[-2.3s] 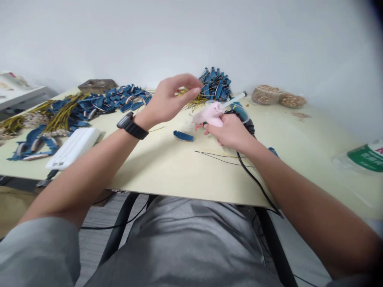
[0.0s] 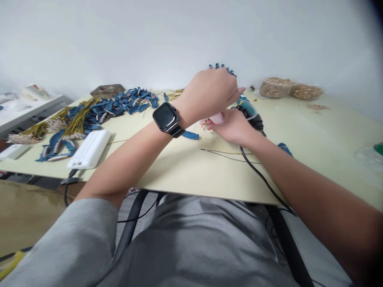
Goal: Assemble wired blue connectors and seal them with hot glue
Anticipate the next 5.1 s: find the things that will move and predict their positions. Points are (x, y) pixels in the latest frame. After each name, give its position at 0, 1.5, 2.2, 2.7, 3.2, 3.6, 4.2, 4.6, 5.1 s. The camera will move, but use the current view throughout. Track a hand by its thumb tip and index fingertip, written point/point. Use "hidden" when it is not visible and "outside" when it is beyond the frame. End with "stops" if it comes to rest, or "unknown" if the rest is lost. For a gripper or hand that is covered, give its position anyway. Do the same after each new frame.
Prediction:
pink hot glue gun: (217, 118) (213, 119) (215, 118) (216, 117) (216, 117) (218, 117) (219, 118) (216, 110) (215, 110)
left hand: (253, 86)/(224, 105) (238, 92)/(221, 108) (234, 91)/(221, 103) (231, 89)/(220, 103) (234, 89)/(221, 102) (234, 89)/(220, 101) (246, 96)/(223, 101) (222, 60)/(205, 80) (187, 125)/(190, 119)

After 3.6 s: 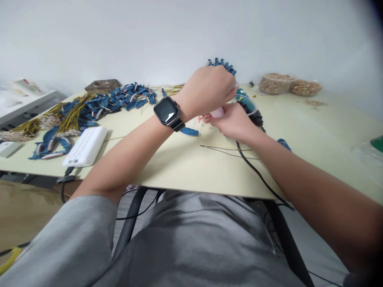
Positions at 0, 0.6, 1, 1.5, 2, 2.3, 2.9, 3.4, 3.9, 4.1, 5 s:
pink hot glue gun: (217, 112) (219, 113) (216, 105) (215, 106) (216, 105) (217, 104) (219, 103) (220, 104) (220, 104) (220, 104) (226, 96)
small clear plastic scrap: hidden hidden (192, 120) (192, 120) (192, 120) (193, 119) (194, 117) (194, 118) (194, 118) (194, 117) (184, 107)
left hand: (234, 83)/(220, 96) (247, 90)/(223, 96) (223, 53)/(205, 75) (186, 121)/(189, 116) (189, 118)/(189, 118) (189, 117)/(190, 117) (187, 113)/(191, 113) (188, 112)/(193, 113) (188, 111)/(192, 113) (188, 110)/(191, 112) (177, 105)/(180, 105)
right hand: (207, 121)/(205, 119) (210, 123)/(206, 121) (208, 123)/(209, 121) (209, 124)/(210, 122) (211, 123)/(211, 121) (213, 123)/(211, 119) (215, 124)/(213, 119) (214, 124)/(213, 120) (214, 123)/(214, 121) (214, 124)/(214, 121) (215, 118)/(218, 115)

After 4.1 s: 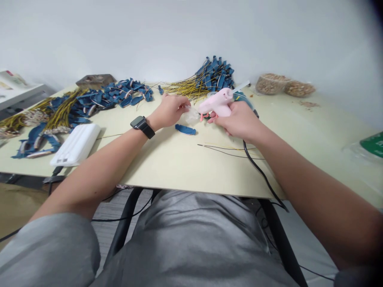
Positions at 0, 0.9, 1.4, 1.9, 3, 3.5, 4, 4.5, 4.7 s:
pink hot glue gun: (218, 103) (223, 95) (226, 91) (225, 92) (317, 111) (308, 116) (303, 120) stops
yellow and black wire pair: (111, 136) (111, 136) (111, 136) (111, 136) (142, 132) (145, 142) (144, 155) stops
small clear plastic scrap: (191, 116) (181, 105) (185, 114) (183, 116) (183, 116) (183, 116) (183, 116) hidden hidden
left hand: (185, 109)/(188, 111) (174, 103)/(177, 103) (178, 113)/(180, 112) (157, 109)/(155, 109) (165, 107)/(163, 109) (173, 103)/(161, 102) (170, 127)/(167, 124) (174, 127)/(175, 127) (176, 128)/(176, 128)
right hand: (211, 123)/(212, 120) (213, 117)/(215, 114) (213, 113)/(217, 111) (213, 114)/(215, 112) (299, 119)/(303, 124) (290, 130)/(299, 134) (263, 142)/(302, 162) (179, 121)/(178, 125) (179, 123)/(179, 126)

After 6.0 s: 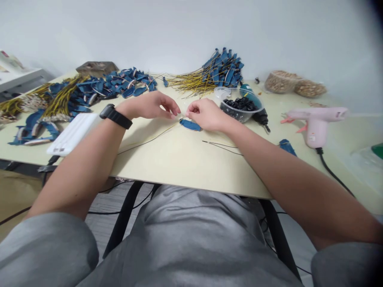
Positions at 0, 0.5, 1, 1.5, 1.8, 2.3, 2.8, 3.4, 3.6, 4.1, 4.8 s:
blue connector piece: (191, 124) (191, 126) (190, 127) (190, 128) (190, 128) (187, 130) (186, 130) (188, 128) (187, 127) (191, 113) (205, 114)
yellow and black wire pair: (151, 140) (153, 142) (153, 139) (153, 142) (153, 143) (154, 144) (154, 145) (152, 140) (152, 141) (183, 109) (195, 109)
left hand: (174, 119)/(177, 116) (180, 122)/(182, 121) (179, 118)/(180, 118) (181, 122)/(175, 124) (180, 122)/(173, 125) (182, 123)/(175, 127) (181, 123)/(174, 127) (195, 140)/(180, 129) (194, 139)/(179, 130) (193, 126)/(190, 112) (211, 134)/(209, 104)
right hand: (188, 114)/(189, 119) (188, 116)/(188, 121) (188, 116)/(188, 121) (188, 118)/(189, 123) (188, 119)/(189, 124) (188, 120)/(189, 125) (189, 123)/(189, 127) (191, 124)/(192, 127) (191, 124)/(192, 127) (195, 105)/(195, 109) (206, 103)/(211, 107)

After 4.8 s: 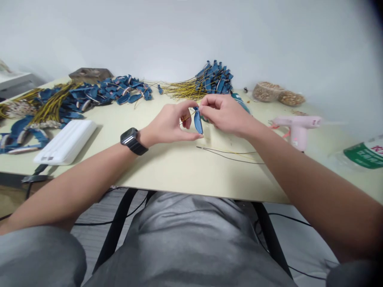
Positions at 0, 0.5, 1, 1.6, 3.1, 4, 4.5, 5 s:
blue connector piece: (198, 121) (204, 129) (205, 130) (207, 130) (207, 117) (204, 116) (209, 113) (214, 111)
yellow and black wire pair: (189, 116) (197, 123) (197, 124) (199, 122) hidden (169, 152) (170, 151) hidden
left hand: (204, 140)/(202, 112) (210, 151)/(206, 120) (212, 151)/(207, 122) (215, 149)/(209, 122) (210, 109)/(199, 126) (203, 113)/(199, 128) (214, 110)/(203, 130) (219, 108)/(208, 130)
right hand: (199, 111)/(204, 115) (206, 118)/(213, 124) (206, 118)/(212, 126) (205, 118)/(215, 124) (206, 118)/(199, 111) (206, 116)/(198, 110) (211, 115)/(199, 109) (216, 112)/(204, 105)

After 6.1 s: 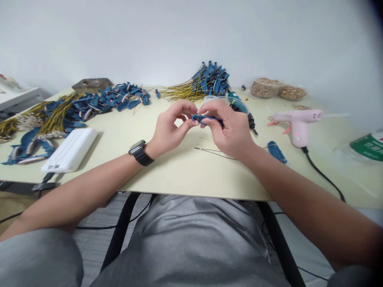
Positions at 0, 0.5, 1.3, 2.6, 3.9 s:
left hand: (207, 122)/(195, 115) (204, 121)/(194, 115) (197, 122)/(200, 120) (205, 132)/(202, 117) (199, 123)/(207, 117)
right hand: (206, 118)/(195, 115) (206, 120)/(197, 114) (208, 123)/(202, 114) (208, 120)/(204, 113) (211, 119)/(207, 115)

